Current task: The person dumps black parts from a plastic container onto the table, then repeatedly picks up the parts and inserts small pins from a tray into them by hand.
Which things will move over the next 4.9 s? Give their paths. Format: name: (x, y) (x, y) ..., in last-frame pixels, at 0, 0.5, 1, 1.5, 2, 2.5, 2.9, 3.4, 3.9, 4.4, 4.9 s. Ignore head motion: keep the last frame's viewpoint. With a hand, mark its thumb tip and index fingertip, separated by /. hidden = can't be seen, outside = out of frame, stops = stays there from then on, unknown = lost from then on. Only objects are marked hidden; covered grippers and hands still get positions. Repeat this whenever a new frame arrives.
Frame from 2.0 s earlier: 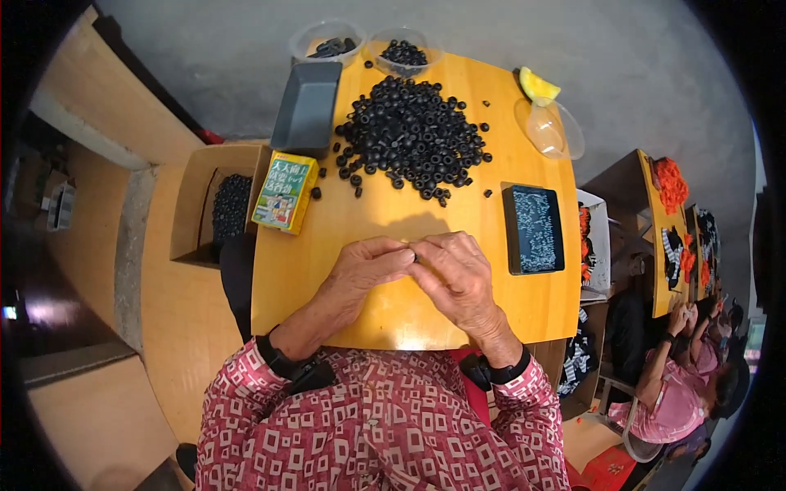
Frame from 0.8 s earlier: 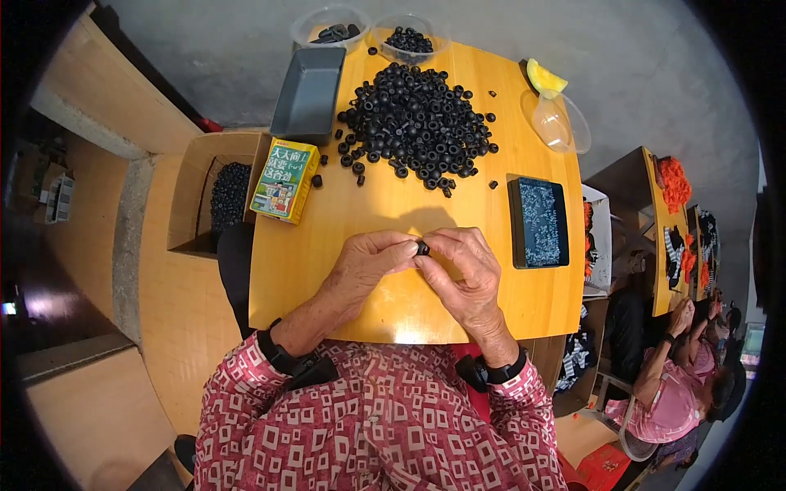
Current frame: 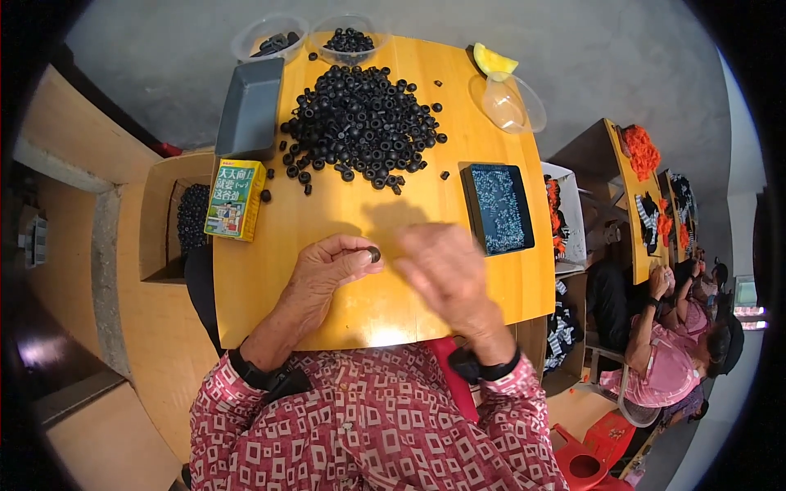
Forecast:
round black plastic shell: (373, 254) (373, 254) (379, 254) (403, 256) (402, 260) (400, 261) (389, 261) (386, 259) (377, 254) stops
small black plastic insert: (445, 176) (445, 176) (445, 176) (445, 176) (445, 176) (445, 176) (445, 176) (426, 195) (406, 217) (383, 263) (379, 259)
small metal pin: hidden hidden (495, 213) (445, 245) (408, 264) hidden hidden hidden hidden hidden hidden
left hand: (364, 256)/(371, 246) (365, 256)/(370, 247) (372, 256)/(376, 246) (397, 261)/(402, 250) (394, 265)/(401, 251) (389, 264)/(398, 254) (384, 266)/(393, 257) (378, 262)/(385, 255) (368, 257)/(377, 249) stops
right hand: (406, 259)/(407, 239) (498, 225)/(497, 208) (495, 217)/(495, 210) (454, 253)/(457, 245) (411, 273)/(418, 261) (411, 277)/(415, 262) (395, 292)/(394, 260) (456, 186)/(451, 173) (410, 226)/(416, 219) (392, 271)/(391, 259) (384, 267)/(385, 252)

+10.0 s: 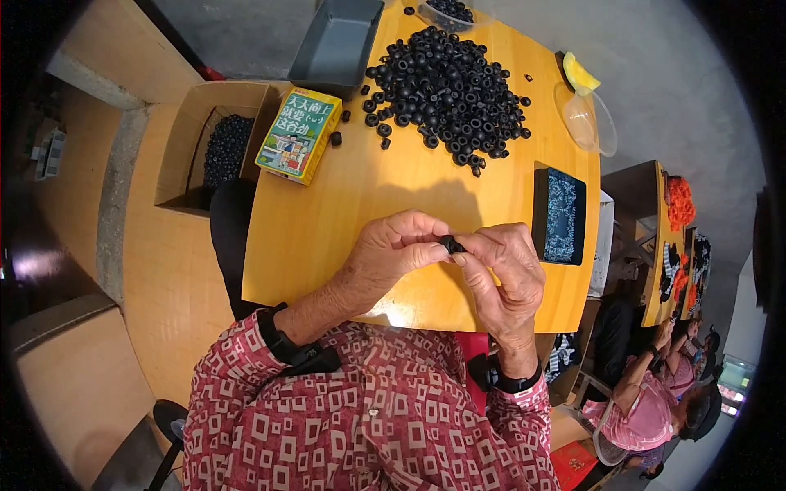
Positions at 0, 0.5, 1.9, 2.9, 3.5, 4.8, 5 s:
left hand: (438, 250)/(446, 237) (436, 248)/(447, 236) (439, 245)/(448, 240) (440, 249)/(438, 242) (454, 212)/(474, 219) (438, 209)/(440, 196) (450, 200)/(465, 202)
right hand: (456, 257)/(463, 239) (449, 256)/(458, 233) (438, 254)/(456, 221) (442, 250)/(461, 245) (420, 254)/(435, 246) (430, 239)/(452, 234) (420, 245)/(435, 232)

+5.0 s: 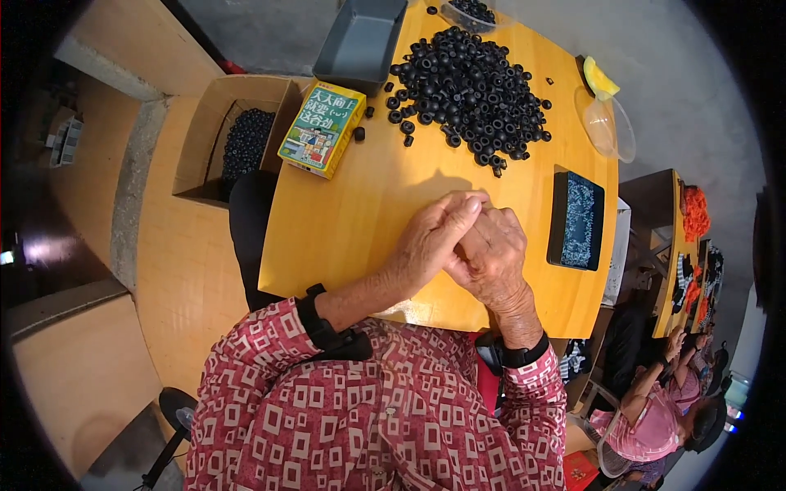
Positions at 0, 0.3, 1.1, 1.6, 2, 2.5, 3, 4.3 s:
round black plastic shell: (455, 232) (450, 232) (433, 230) hidden hidden hidden hidden hidden
small black plastic insert: (497, 173) (497, 173) (497, 173) (497, 173) (497, 173) (496, 171) (458, 211) (480, 170)
left hand: (471, 199)/(485, 202) (471, 194)/(488, 202) (421, 240)/(429, 223) (227, 148)/(224, 125) (370, 225)/(380, 202) (404, 225)/(415, 198) (446, 209)/(455, 211) (430, 225)/(433, 221)
right hand: (440, 243)/(455, 230) (441, 241)/(453, 233) (432, 245)/(450, 232) (459, 242)/(463, 237) (465, 242)/(472, 239) (495, 173)/(502, 161) (463, 219)/(464, 204) (494, 187)/(497, 172)

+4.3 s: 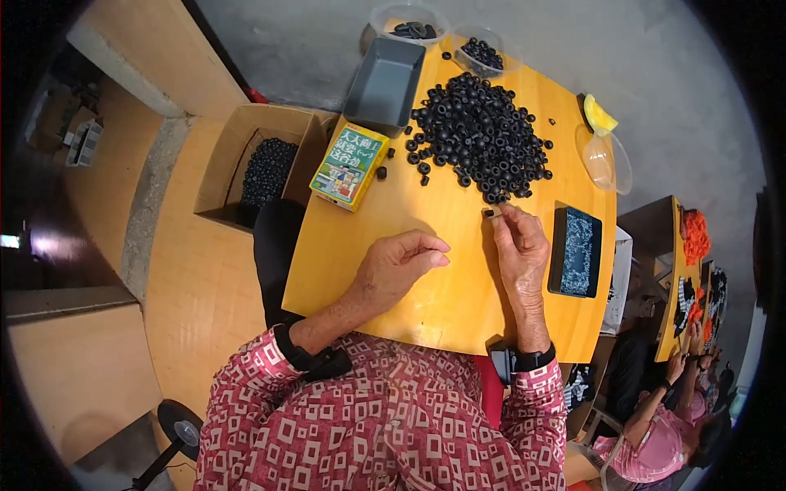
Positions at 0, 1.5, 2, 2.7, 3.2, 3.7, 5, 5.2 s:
round black plastic shell: hidden (430, 280) (431, 264) (430, 258) (418, 254) stops
left hand: (440, 257)/(443, 253) (420, 279)/(428, 270) (423, 257)/(429, 252) (425, 259)/(430, 251) (414, 255)/(420, 246) stops
right hand: (498, 222)/(501, 209) (432, 289)/(440, 274) (441, 272)/(443, 259) (483, 211)/(485, 203) (495, 222)/(502, 212) (566, 259)/(573, 248) (582, 259)/(586, 250) (582, 256)/(588, 246)

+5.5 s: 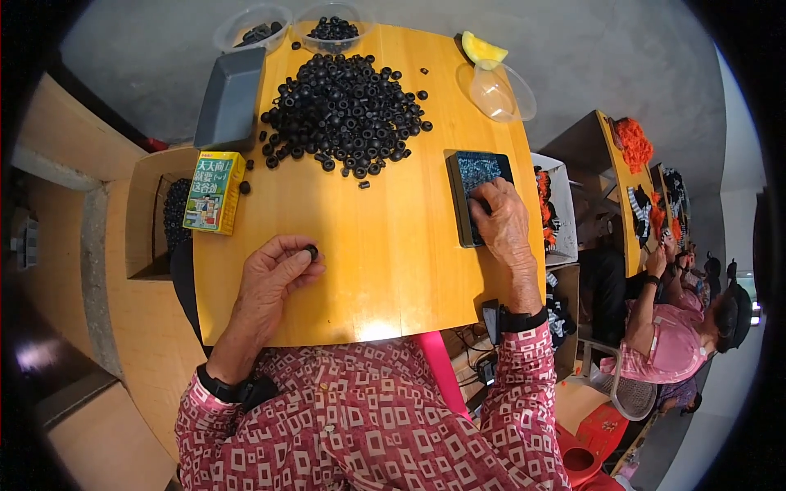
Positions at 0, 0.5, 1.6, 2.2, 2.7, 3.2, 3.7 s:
round black plastic shell: (311, 252) (341, 260) (342, 267) (341, 267) stops
small metal pin: hidden (410, 246) (346, 275) hidden hidden hidden hidden
left hand: (304, 253)/(311, 243) (330, 259)/(339, 248) (333, 271)/(340, 257) stops
right hand: (475, 204)/(477, 196) (421, 248)/(423, 243) (356, 276)/(353, 267) (347, 280)/(344, 270) (345, 280)/(343, 270) (345, 276)/(348, 267) (347, 268)/(344, 252)

